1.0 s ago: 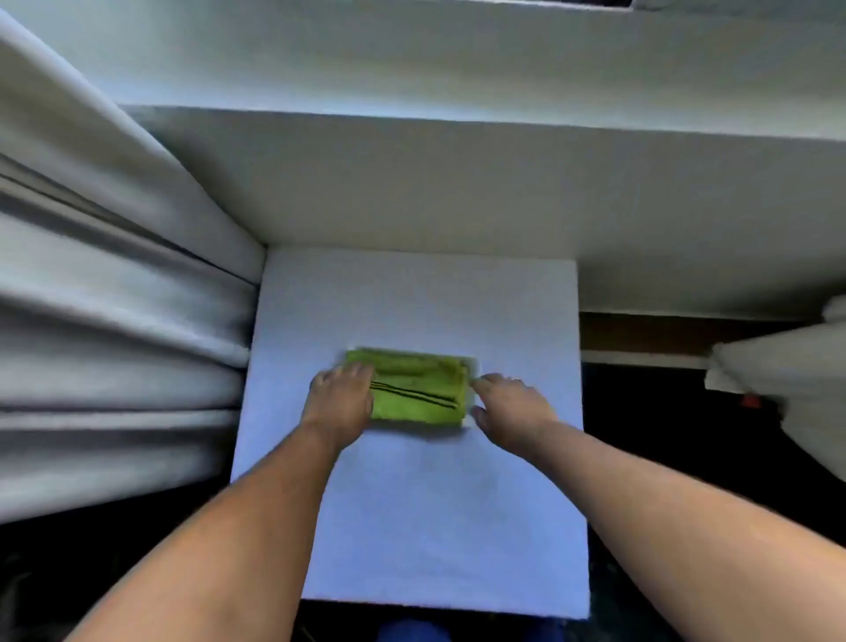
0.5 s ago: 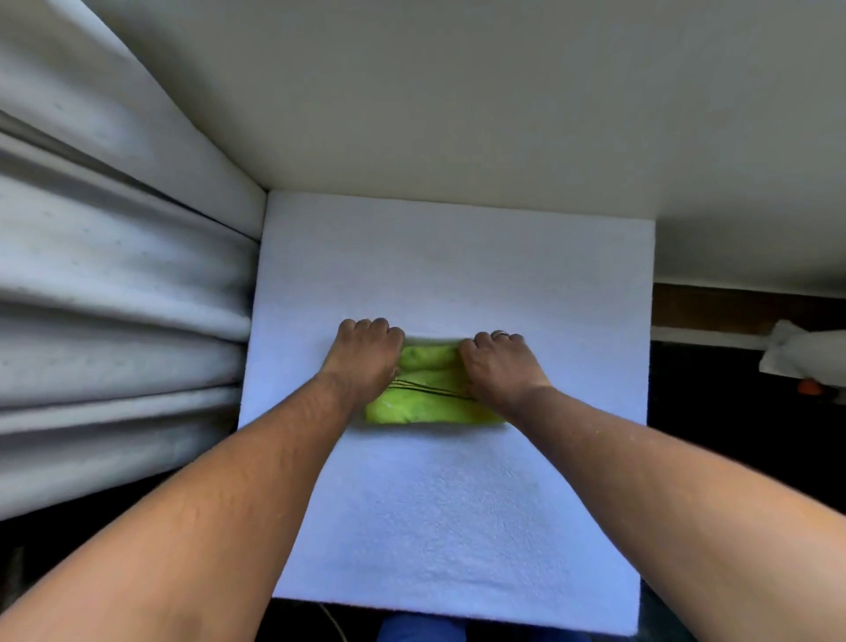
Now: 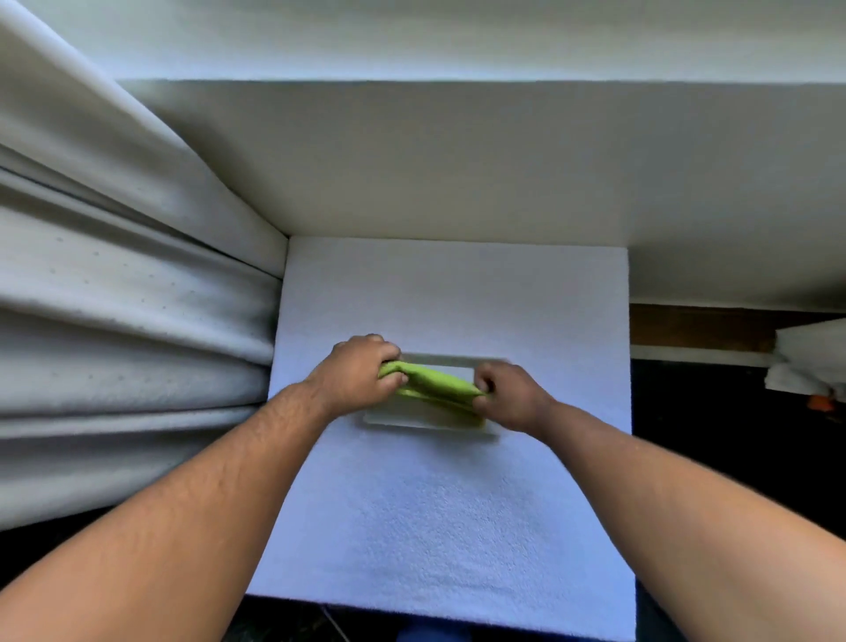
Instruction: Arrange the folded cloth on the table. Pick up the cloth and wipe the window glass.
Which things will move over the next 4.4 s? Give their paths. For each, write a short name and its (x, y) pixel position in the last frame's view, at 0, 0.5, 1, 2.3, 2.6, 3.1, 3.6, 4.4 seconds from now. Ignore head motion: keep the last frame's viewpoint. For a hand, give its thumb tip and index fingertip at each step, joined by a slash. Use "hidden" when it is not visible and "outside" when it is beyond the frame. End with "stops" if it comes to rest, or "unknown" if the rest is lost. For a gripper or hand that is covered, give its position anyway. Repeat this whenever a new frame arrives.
green folded cloth: (434, 387) outside hidden hidden hidden hidden hidden hidden
left hand: (404, 375)/(394, 372) (818, 30)/(760, 43) unknown
right hand: (482, 403)/(486, 393) outside unknown

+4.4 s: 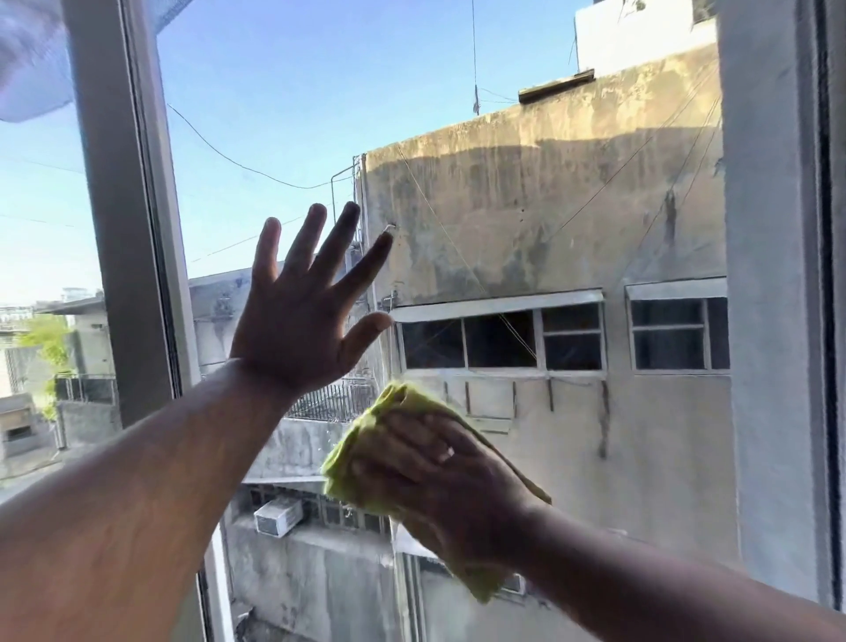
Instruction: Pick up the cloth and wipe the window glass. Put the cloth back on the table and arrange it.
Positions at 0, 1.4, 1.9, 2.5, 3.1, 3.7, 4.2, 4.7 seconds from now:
green folded cloth: (420, 477) (606, 359) (388, 491) (443, 489) (384, 486) (391, 609) outside outside
left hand: (391, 313)/(381, 238) (389, 313)/(380, 238) (381, 305)/(377, 241) (375, 315)/(364, 239) (294, 303)/(302, 246) (366, 626)/(330, 525) outside outside
right hand: (398, 486)/(356, 443) (586, 353)/(576, 296) (384, 515)/(320, 490) (441, 499)/(377, 476) (385, 503)/(317, 487) (419, 608)/(407, 511) outside outside

